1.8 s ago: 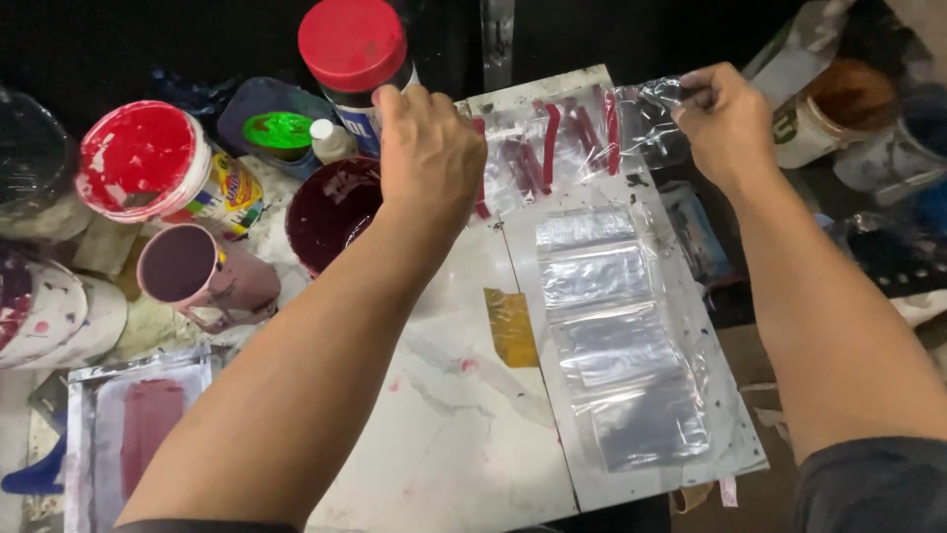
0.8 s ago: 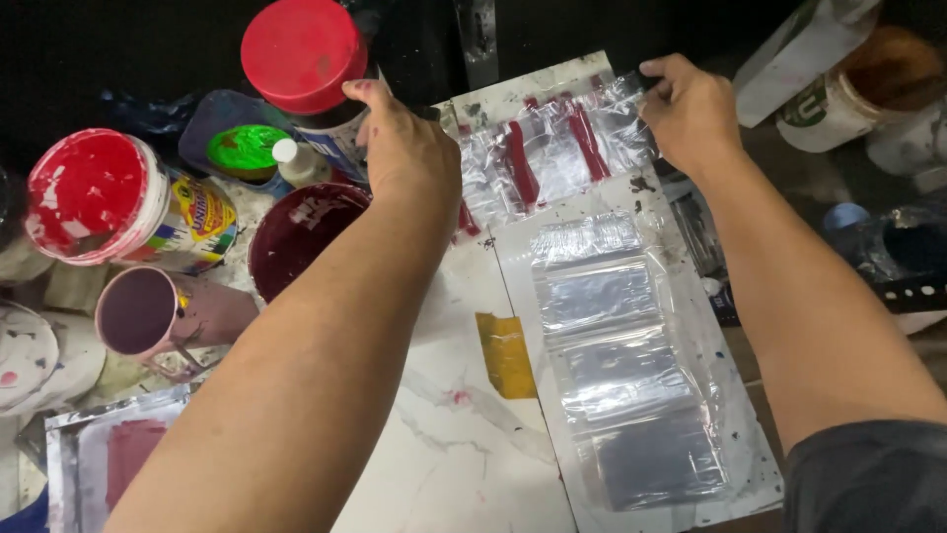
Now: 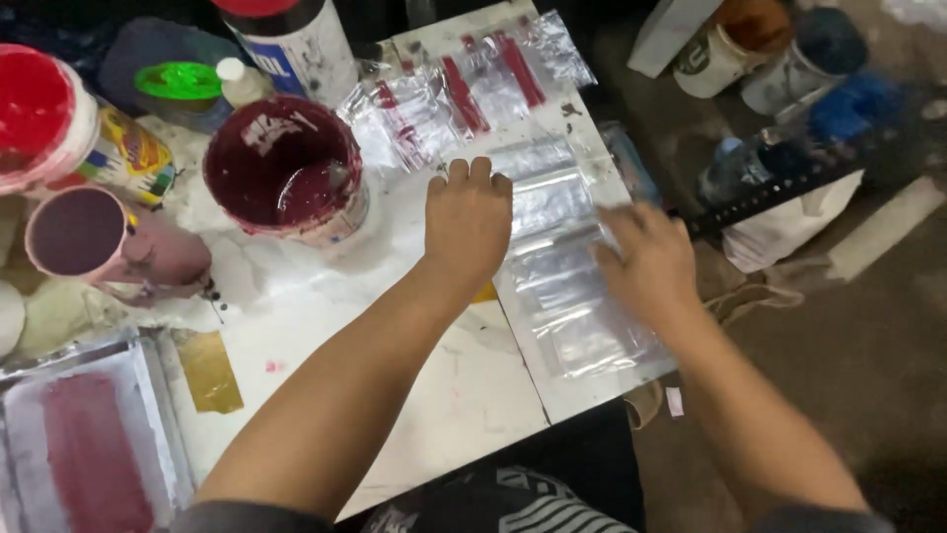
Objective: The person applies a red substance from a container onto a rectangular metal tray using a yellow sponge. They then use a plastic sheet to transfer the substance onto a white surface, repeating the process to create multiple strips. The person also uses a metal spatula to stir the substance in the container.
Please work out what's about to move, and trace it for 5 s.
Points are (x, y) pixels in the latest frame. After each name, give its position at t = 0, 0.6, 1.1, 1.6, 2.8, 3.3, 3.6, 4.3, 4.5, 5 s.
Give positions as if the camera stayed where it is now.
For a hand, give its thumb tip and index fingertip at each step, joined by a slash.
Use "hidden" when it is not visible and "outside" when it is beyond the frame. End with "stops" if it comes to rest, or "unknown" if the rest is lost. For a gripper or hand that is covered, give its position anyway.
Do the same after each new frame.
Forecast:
blank clear plastic sheet: (562, 266) (563, 263) (562, 266) (560, 266) (582, 295) (589, 304) (582, 289) (572, 272) (574, 267) (563, 270)
left hand: (485, 197)/(489, 192) (504, 201)/(493, 192) (491, 196)/(491, 198) (495, 178)/(489, 174) (523, 280)/(546, 315) (556, 247)/(557, 249) (553, 224)/(552, 227) (516, 149)/(505, 145) (496, 154)/(471, 149) (458, 207)/(448, 199)
right hand: (595, 246)/(596, 213) (621, 324)/(642, 310) (628, 323)/(636, 316) (638, 329)/(639, 323) (663, 274)/(662, 254) (640, 317)/(625, 300) (612, 327)/(609, 337) (630, 367)/(633, 373) (654, 352)/(657, 357) (676, 300)/(681, 300)

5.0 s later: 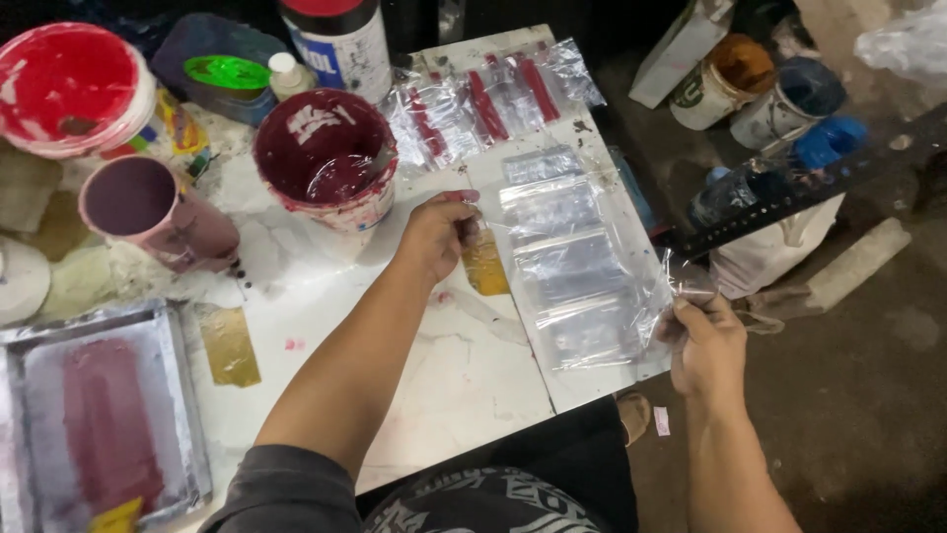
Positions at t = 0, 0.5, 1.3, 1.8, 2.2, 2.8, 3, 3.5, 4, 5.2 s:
blank clear plastic sheet: (574, 266) (549, 281) (434, 332) (392, 362) (389, 379) (389, 373) (391, 378) (390, 369) stops
left hand: (479, 202)/(470, 195) (425, 228)/(429, 235) (285, 336)/(298, 340) (244, 385)/(256, 379) (243, 406)/(249, 397) (268, 405)/(249, 395) (269, 405)/(253, 400) (268, 402)/(250, 402) (260, 402)/(251, 407) (260, 400)/(246, 397)
right hand: (676, 299)/(682, 300) (662, 290)/(662, 293) (556, 288)/(552, 299) (515, 304)/(512, 304) (502, 324)/(507, 307) (506, 329)/(517, 303) (505, 333)/(515, 308) stops

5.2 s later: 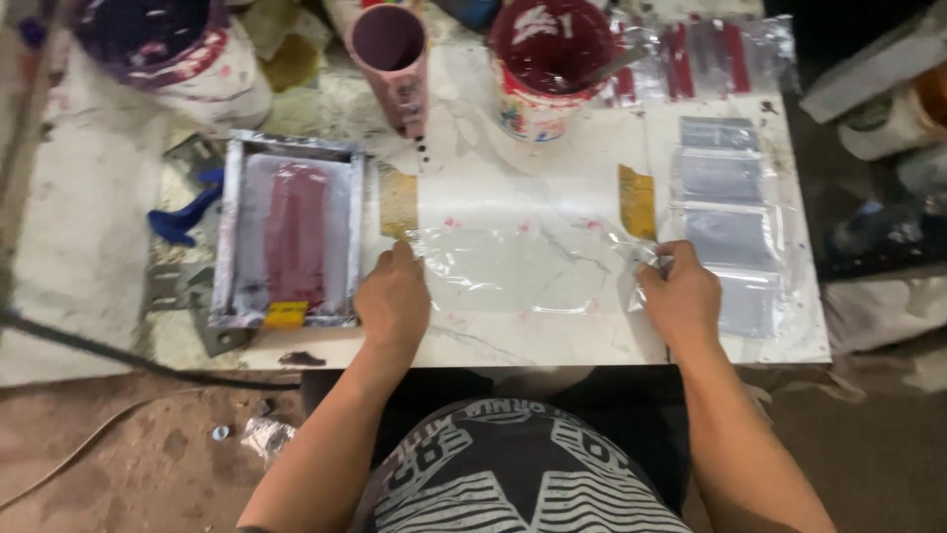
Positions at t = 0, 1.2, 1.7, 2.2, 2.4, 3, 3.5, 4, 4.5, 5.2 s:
left hand: (415, 260)/(402, 255) (435, 264)/(421, 244) (499, 309)/(475, 263) (495, 311)/(465, 257) (483, 309)/(450, 259) (476, 301)/(447, 253) (414, 239)/(413, 226) (409, 236)/(411, 238) (414, 233)/(415, 211) (476, 298)/(447, 253)
right hand: (642, 271)/(656, 259) (671, 264)/(680, 246) (598, 296)/(615, 262) (588, 298)/(605, 258) (595, 299)/(614, 262) (600, 297)/(621, 260) (648, 249)/(647, 230) (652, 240)/(656, 238) (652, 243)/(649, 226) (596, 292)/(619, 257)

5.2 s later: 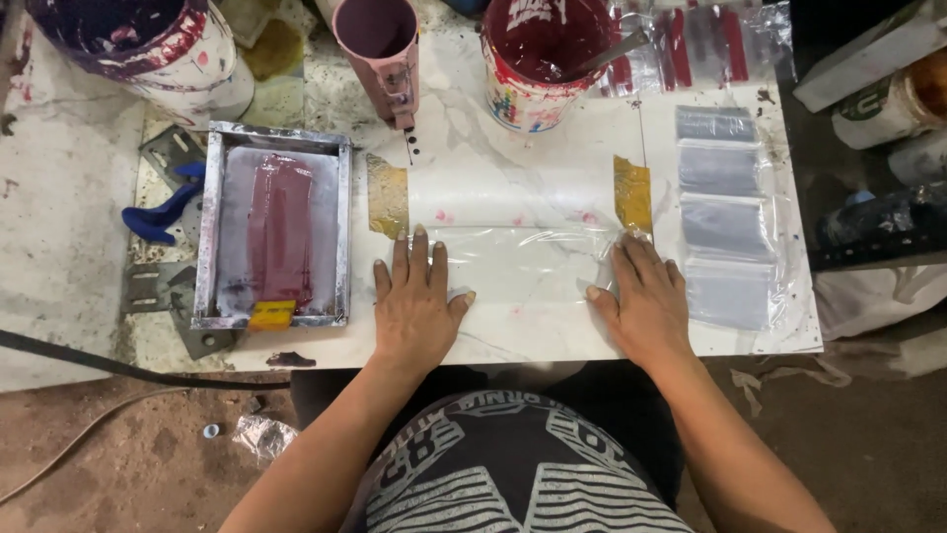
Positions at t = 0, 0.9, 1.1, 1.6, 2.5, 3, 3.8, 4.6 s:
left hand: (470, 294)/(439, 248) (461, 294)/(443, 247) (463, 289)/(435, 240) (459, 289)/(431, 236) (473, 328)/(443, 278) (469, 285)/(429, 234) (393, 280)/(400, 257) (431, 304)/(433, 285)
right hand: (591, 286)/(615, 251) (582, 287)/(600, 242) (582, 280)/(606, 237) (588, 283)/(612, 239) (588, 316)/(608, 281) (581, 274)/(611, 227) (598, 300)/(618, 262) (596, 320)/(616, 292)

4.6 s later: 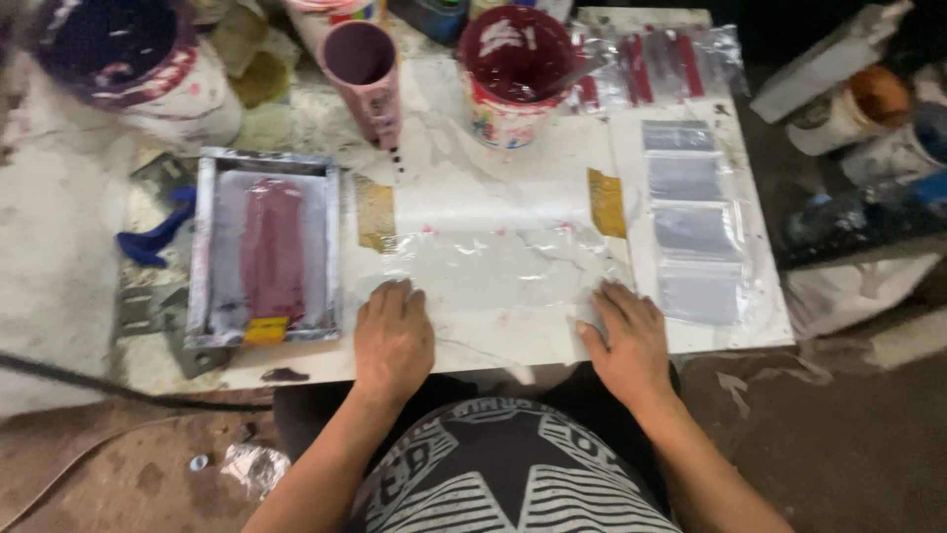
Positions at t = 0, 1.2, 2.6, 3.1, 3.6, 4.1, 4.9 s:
metal screen-printing frame with red ink: (269, 249) (269, 249) (286, 247) (293, 246) (333, 245) (473, 248) (535, 252)
left hand: (419, 311)/(421, 293) (466, 226)/(462, 202) (218, 258)/(198, 258) (208, 263)/(200, 262) (264, 267)/(244, 268) (418, 261)/(401, 260) (480, 262)/(469, 263)
right hand: (578, 321)/(595, 294) (606, 116)/(633, 66) (367, 305)/(362, 270) (390, 289)/(387, 255) (515, 283)/(518, 258) (556, 298)/(551, 282) (606, 313)/(605, 302)

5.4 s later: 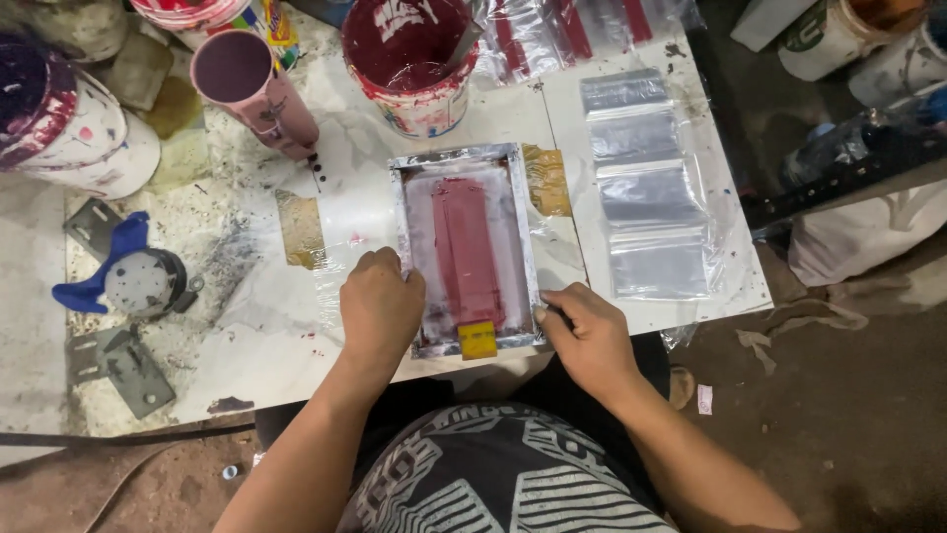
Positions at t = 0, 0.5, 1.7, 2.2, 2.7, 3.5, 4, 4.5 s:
metal screen-printing frame with red ink: (468, 249) (479, 249) (505, 249) (507, 250) (514, 250) stops
left hand: (409, 277)/(396, 278) (425, 273)/(410, 275) (454, 272)/(439, 275) (458, 275)/(440, 278) (463, 274)/(446, 277) stops
right hand: (540, 309)/(539, 298) (551, 301)/(549, 293) (582, 297)/(579, 291) (584, 299)/(579, 293) (593, 297)/(586, 292) stops

